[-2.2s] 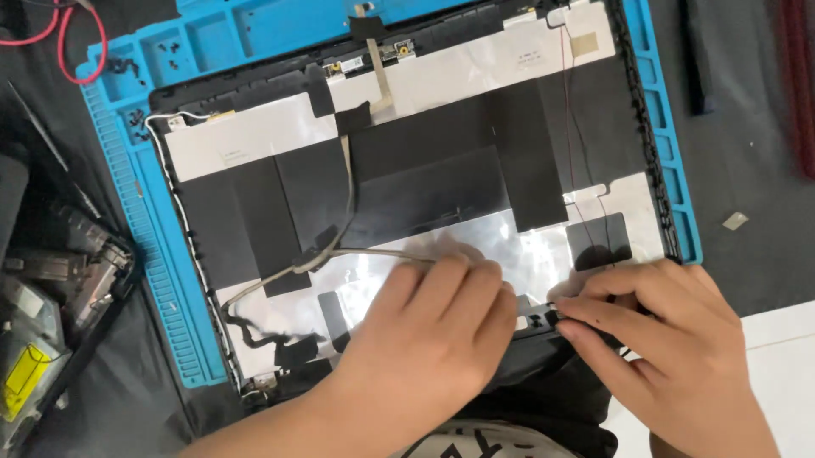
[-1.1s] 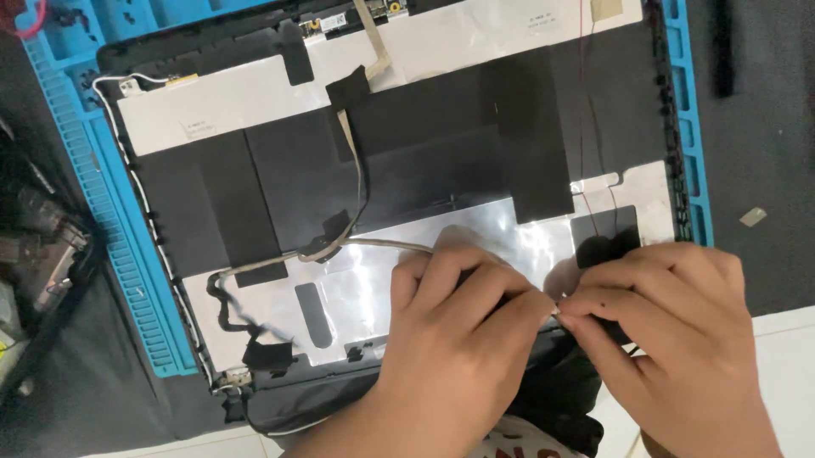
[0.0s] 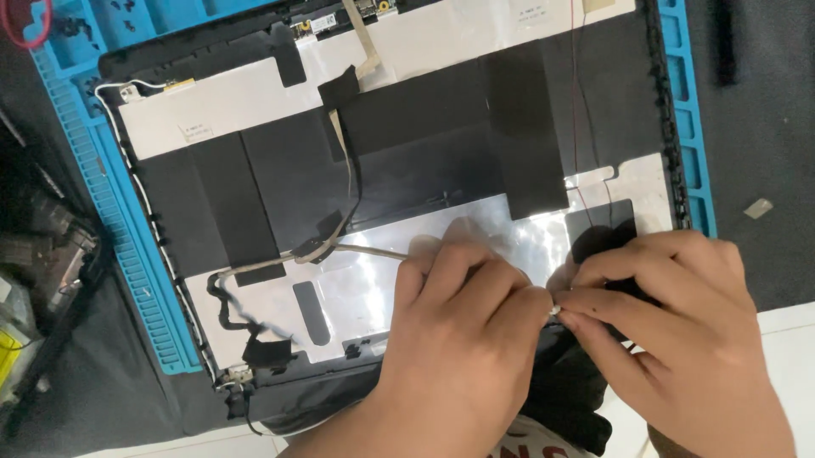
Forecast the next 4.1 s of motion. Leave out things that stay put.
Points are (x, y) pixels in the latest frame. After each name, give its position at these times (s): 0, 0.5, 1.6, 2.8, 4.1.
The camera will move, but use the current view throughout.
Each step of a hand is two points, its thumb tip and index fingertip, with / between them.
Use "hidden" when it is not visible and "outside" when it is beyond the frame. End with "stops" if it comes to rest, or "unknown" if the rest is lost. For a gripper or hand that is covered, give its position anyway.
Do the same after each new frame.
left hand: (537, 321)/(539, 309) (550, 335)/(546, 303) (540, 330)/(553, 295) (544, 327)/(559, 299) (272, 24)/outside
right hand: (572, 320)/(582, 307) (578, 330)/(578, 302) (574, 315)/(584, 301) (578, 319)/(583, 297) (375, 78)/(353, 33)

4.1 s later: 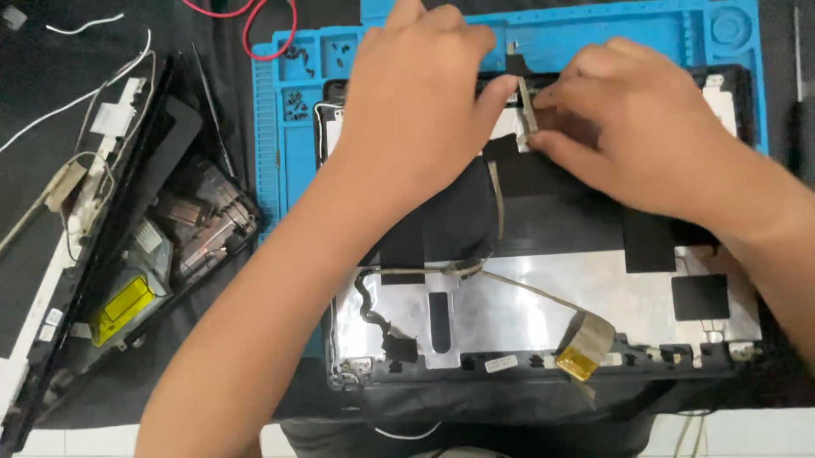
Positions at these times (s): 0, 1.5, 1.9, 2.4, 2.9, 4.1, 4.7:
grey laptop display cable with yellow connector: (492, 248) (491, 253) (491, 255) (491, 253) (517, 250) (519, 251) (509, 252)
left hand: (502, 88)/(482, 58) (452, 75)/(456, 78) (451, 85)/(447, 83) (463, 81)/(462, 76) (526, 126)/(520, 116) (480, 103)/(472, 114) (440, 100)/(446, 97)
right hand: (548, 140)/(546, 106) (547, 151)/(524, 115) (548, 151)/(524, 116) (549, 153)/(528, 116) (543, 138)/(554, 109) (547, 140)/(556, 108) (536, 161)/(537, 129)

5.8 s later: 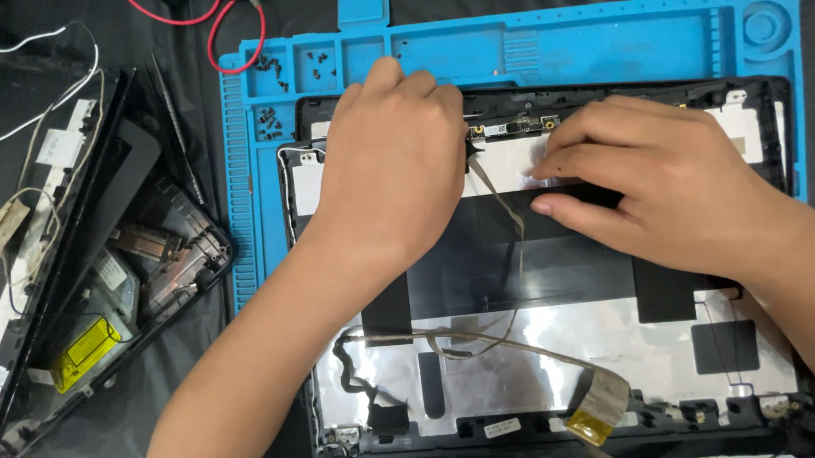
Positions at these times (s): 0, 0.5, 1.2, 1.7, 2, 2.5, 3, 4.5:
left hand: (443, 139)/(439, 136) (449, 149)/(443, 149) (450, 142)/(430, 145) (443, 144)/(432, 149) (449, 142)/(438, 148) (458, 139)/(452, 133) (481, 136)/(479, 107) (475, 153)/(483, 132)
right hand: (545, 210)/(549, 177) (544, 208)/(548, 177) (545, 212)/(549, 178) (546, 214)/(549, 180) (546, 213)/(547, 180) (549, 212)/(548, 180) (574, 133)/(572, 90) (515, 147)/(523, 124)

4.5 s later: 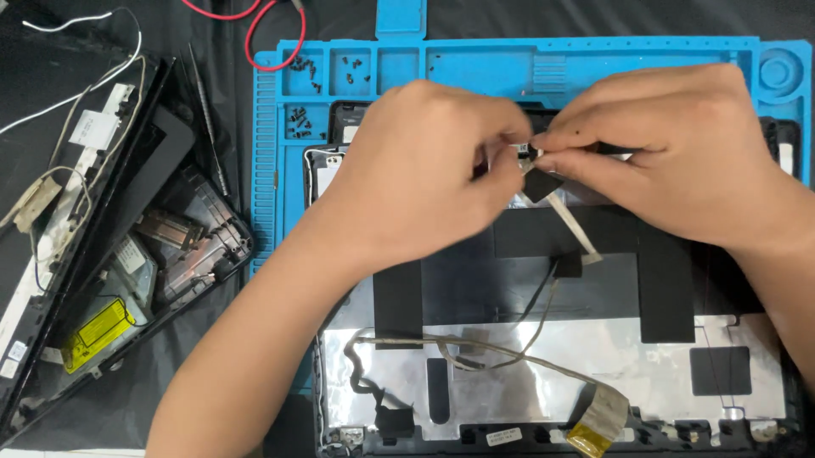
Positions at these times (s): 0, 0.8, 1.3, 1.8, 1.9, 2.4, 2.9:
left hand: (514, 169)/(523, 150) (470, 154)/(459, 157) (474, 145)/(467, 153) (471, 146)/(470, 151) (474, 145)/(470, 151) (471, 145)/(464, 152) (472, 151)/(470, 154)
right hand: (549, 166)/(558, 145) (535, 184)/(532, 142) (536, 221)/(518, 206) (531, 217)/(516, 205) (532, 218)/(518, 207) (533, 219)/(522, 210) (529, 224)/(521, 215)

